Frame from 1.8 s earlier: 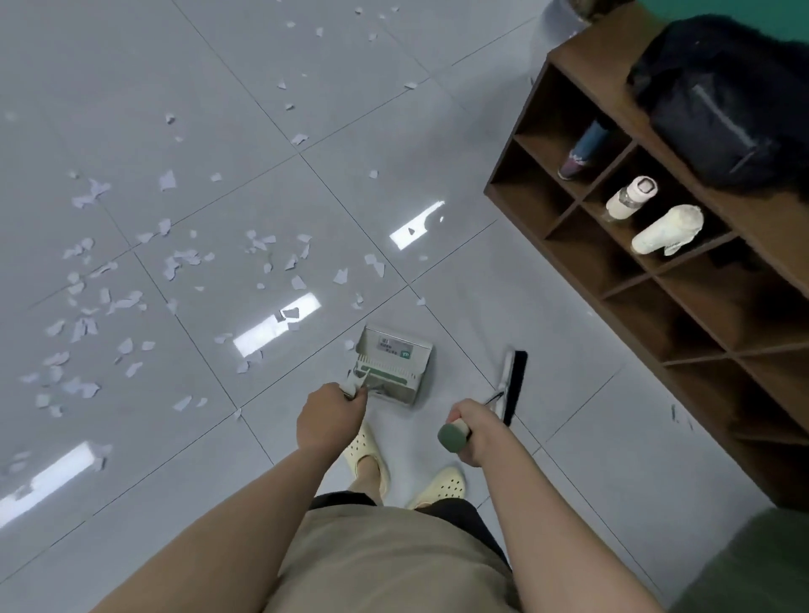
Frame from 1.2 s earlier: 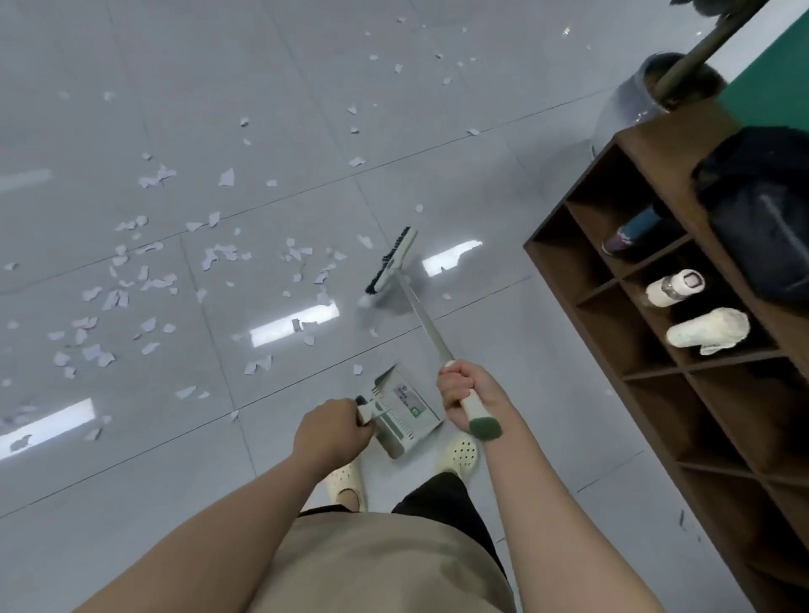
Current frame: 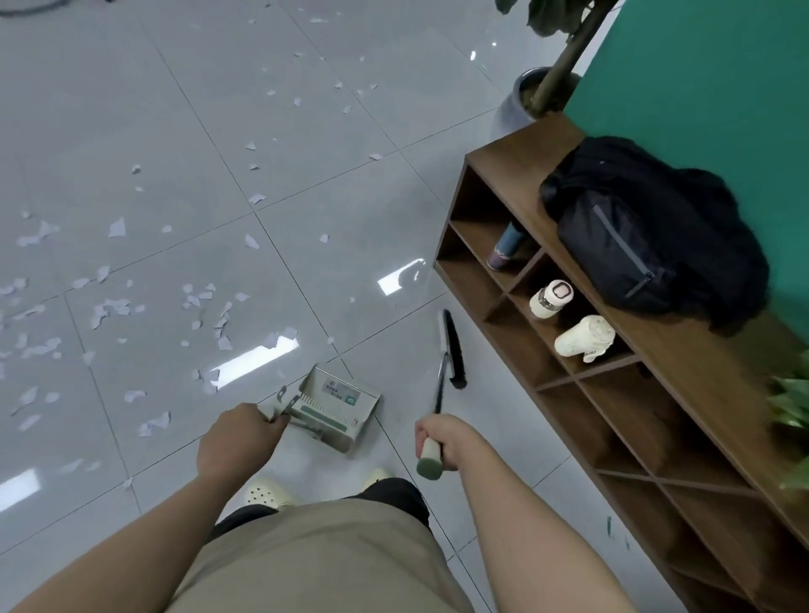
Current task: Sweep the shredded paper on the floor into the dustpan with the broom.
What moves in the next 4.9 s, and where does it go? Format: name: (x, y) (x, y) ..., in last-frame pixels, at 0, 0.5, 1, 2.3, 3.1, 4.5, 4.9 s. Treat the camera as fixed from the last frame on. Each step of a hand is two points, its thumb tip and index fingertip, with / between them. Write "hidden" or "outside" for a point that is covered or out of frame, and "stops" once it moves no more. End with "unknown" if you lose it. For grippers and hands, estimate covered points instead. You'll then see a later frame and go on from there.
white broom with green-tipped handle: (444, 370) (330, 291) (238, 310) (141, 321) (84, 306) outside outside
white and green long-handled dustpan: (330, 409) (244, 376) (150, 348) (95, 460) (79, 447) (14, 343) outside
left hand: (283, 412)/(259, 441) (203, 390)/(188, 428) (117, 366)/(106, 399) (95, 479)/(135, 479) (35, 498)/(80, 509) outside/(45, 404) outside/(15, 450)
right hand: (423, 445)/(419, 439) (319, 359)/(322, 349) (193, 335)/(197, 328) (216, 297)/(209, 283) (170, 305)/(162, 299) (11, 272)/(10, 272) outside

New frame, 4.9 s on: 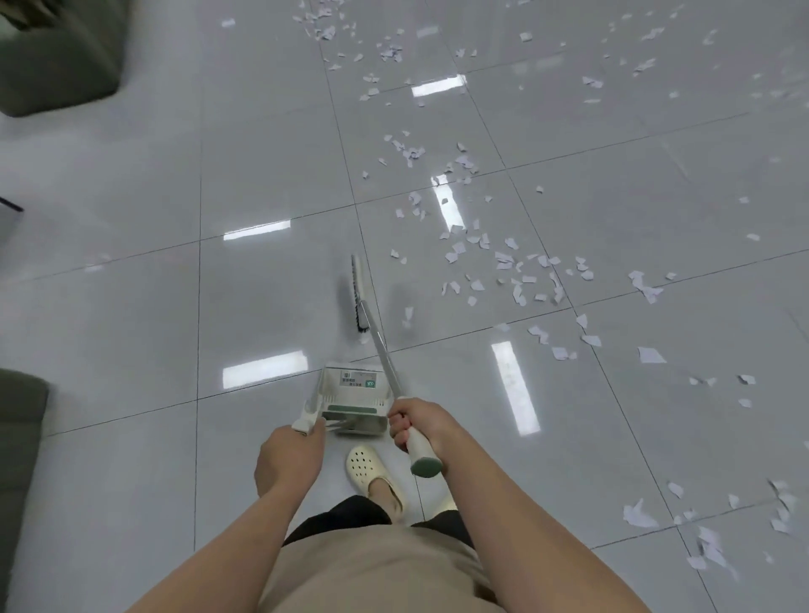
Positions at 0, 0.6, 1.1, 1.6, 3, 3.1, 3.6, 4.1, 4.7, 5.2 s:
white broom with green-tipped handle: (373, 331) (484, 318) (404, 269) (347, 227) (321, 170) (356, 164) (475, 111) (351, 67) (438, 48) (332, 25)
white and green long-handled dustpan: (353, 399) (298, 359) (322, 332) (357, 291) (299, 221) (291, 219) (324, 160) (350, 114) (331, 101) (311, 97)
left hand: (319, 418)/(314, 448) (275, 368)/(269, 393) (305, 340)/(301, 361) (329, 297)/(326, 321) (270, 222)/(267, 239) (267, 216)/(265, 232) (310, 169)/(309, 189) (337, 131)/(336, 150) (314, 108)/(310, 123) (292, 105)/(291, 118)
right hand: (389, 421)/(392, 414) (425, 371)/(424, 369) (373, 322)/(371, 324) (370, 253)/(379, 244) (342, 200)/(347, 189) (362, 199)/(364, 189) (415, 136)/(415, 129) (360, 106)/(360, 101) (411, 87)/(412, 85) (328, 52)/(329, 42)

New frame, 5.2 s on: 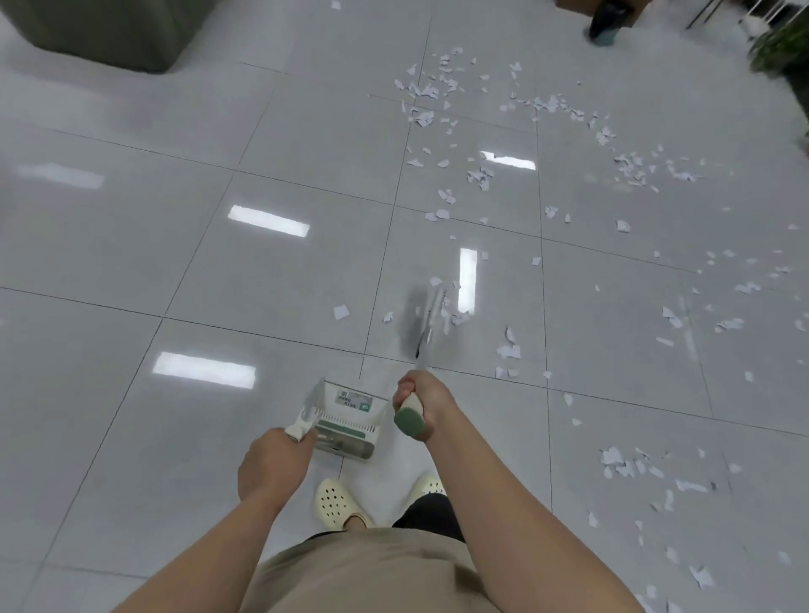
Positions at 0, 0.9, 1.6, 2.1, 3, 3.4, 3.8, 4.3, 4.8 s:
white broom with green-tipped handle: (423, 350) (492, 271) (455, 193) (481, 197) (454, 77) (515, 114) (620, 113) (489, 38) (436, 8)
white and green long-handled dustpan: (346, 420) (340, 344) (428, 238) (386, 201) (442, 140) (468, 130) (472, 116) (463, 77) (426, 60)
left hand: (312, 427)/(300, 455) (327, 357)/(325, 383) (400, 253)/(393, 282) (365, 204)/(352, 220) (420, 147)/(411, 165) (444, 125)/(430, 144) (451, 121)/(438, 129) (437, 78)/(425, 90) (409, 63)/(400, 74)
right hand: (400, 386)/(407, 382) (457, 311)/(459, 308) (450, 228)/(462, 222) (467, 227)/(475, 221) (461, 117)/(472, 114) (499, 136)/(505, 129) (552, 120)/(552, 111) (487, 67)/(494, 59) (447, 37)/(452, 31)

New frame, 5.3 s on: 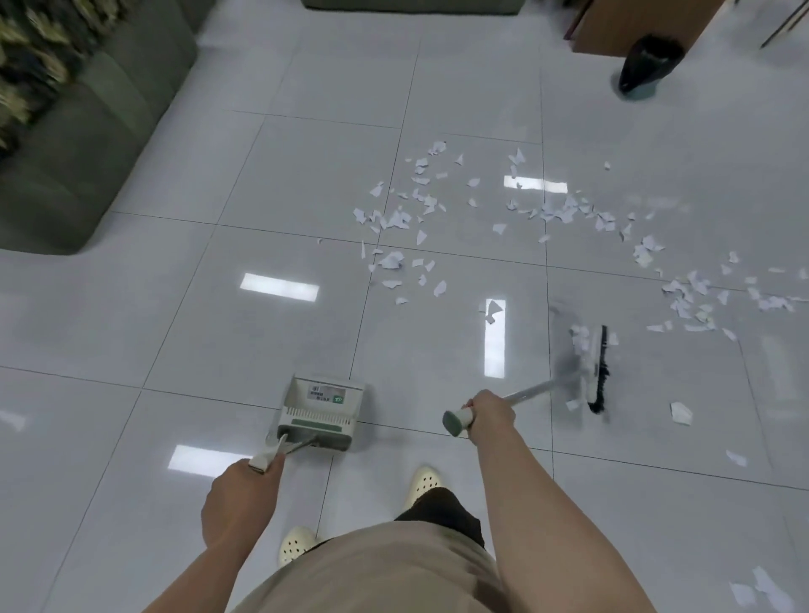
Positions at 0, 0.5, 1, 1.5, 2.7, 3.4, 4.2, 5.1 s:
white broom with green-tipped handle: (556, 383) (443, 314) (288, 235) (468, 277) (333, 121) (493, 115) (211, 76) (485, 78)
white and green long-handled dustpan: (320, 413) (369, 350) (310, 277) (271, 258) (337, 191) (352, 172) (236, 149) (352, 117)
left hand: (278, 449)/(268, 489) (325, 388)/(312, 424) (270, 302)/(252, 328) (245, 280)/(231, 302) (314, 204)/(303, 236) (327, 182)/(313, 198) (239, 153)/(234, 172) (344, 116)/(346, 128)
right hand: (472, 406)/(475, 403) (399, 373)/(396, 366) (301, 285)/(306, 280) (415, 284)/(417, 281) (337, 155)/(342, 149) (429, 132)/(430, 124) (224, 105)/(230, 91) (464, 105)/(467, 97)

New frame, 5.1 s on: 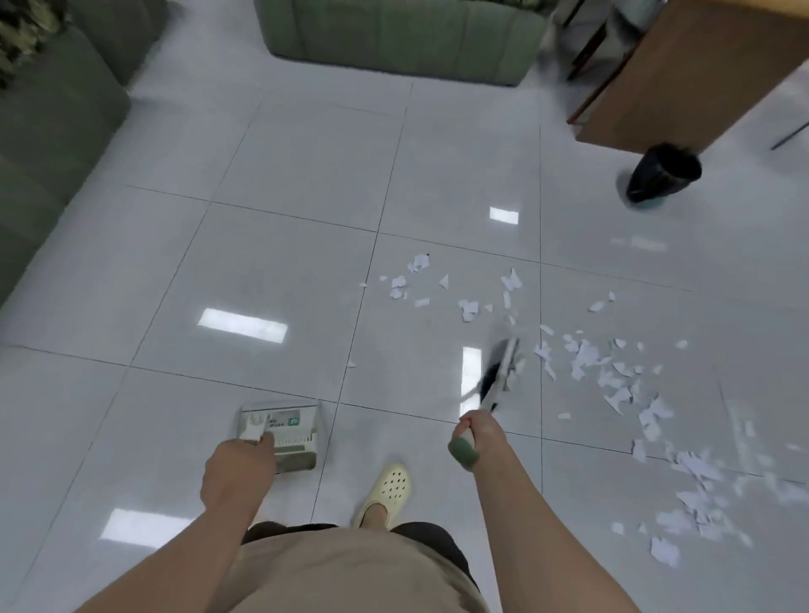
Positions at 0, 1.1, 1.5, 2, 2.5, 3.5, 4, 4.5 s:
white broom with green-tipped handle: (494, 389) (354, 338) (489, 361) (354, 314) (489, 358) (332, 255) (239, 202) (276, 202)
white and green long-handled dustpan: (281, 437) (300, 396) (300, 399) (300, 346) (303, 390) (261, 273) (213, 246) (219, 224)
left hand: (267, 438)/(267, 470) (259, 420)/(251, 459) (259, 417)/(246, 455) (268, 381)/(252, 416) (260, 414)/(246, 455) (222, 296)/(212, 324) (188, 270)/(176, 294) (195, 242)/(180, 266)
right hand: (460, 428)/(465, 423) (331, 395)/(331, 385) (371, 372)/(368, 364) (315, 365)/(328, 354) (406, 417)/(404, 417) (283, 314)/(286, 304) (210, 270)/(215, 266) (285, 246)/(292, 236)

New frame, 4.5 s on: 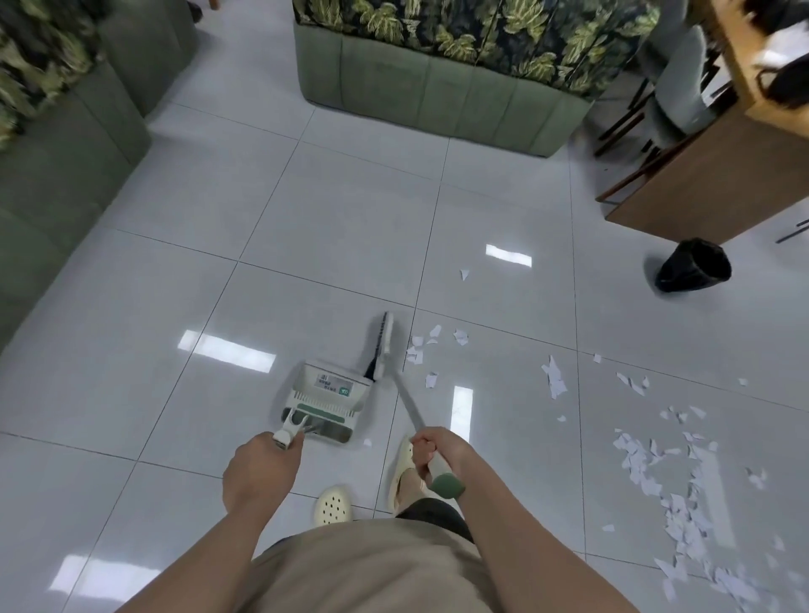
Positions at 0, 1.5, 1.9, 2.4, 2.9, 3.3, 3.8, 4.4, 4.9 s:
white broom with green-tipped handle: (401, 386) (559, 319) (679, 364) (599, 246) (489, 151) (588, 216) (792, 348) (756, 413) (601, 390)
white and green long-handled dustpan: (326, 403) (477, 310) (541, 303) (521, 266) (459, 202) (495, 188) (638, 231) (719, 308) (682, 357)
left hand: (301, 430)/(284, 464) (453, 323)/(434, 355) (507, 299)/(475, 329) (492, 271)/(471, 285) (444, 214)/(428, 228) (488, 196)/(473, 209) (622, 213)/(593, 222) (683, 282)/(668, 268) (676, 322)/(667, 302)
right hand: (413, 445)/(426, 439) (547, 350)/(561, 346) (622, 345)/(625, 344) (565, 270)/(575, 265) (485, 179)/(498, 175) (600, 237)/(606, 232) (724, 336)/(726, 336) (697, 380)/(707, 384) (581, 335)/(579, 338)

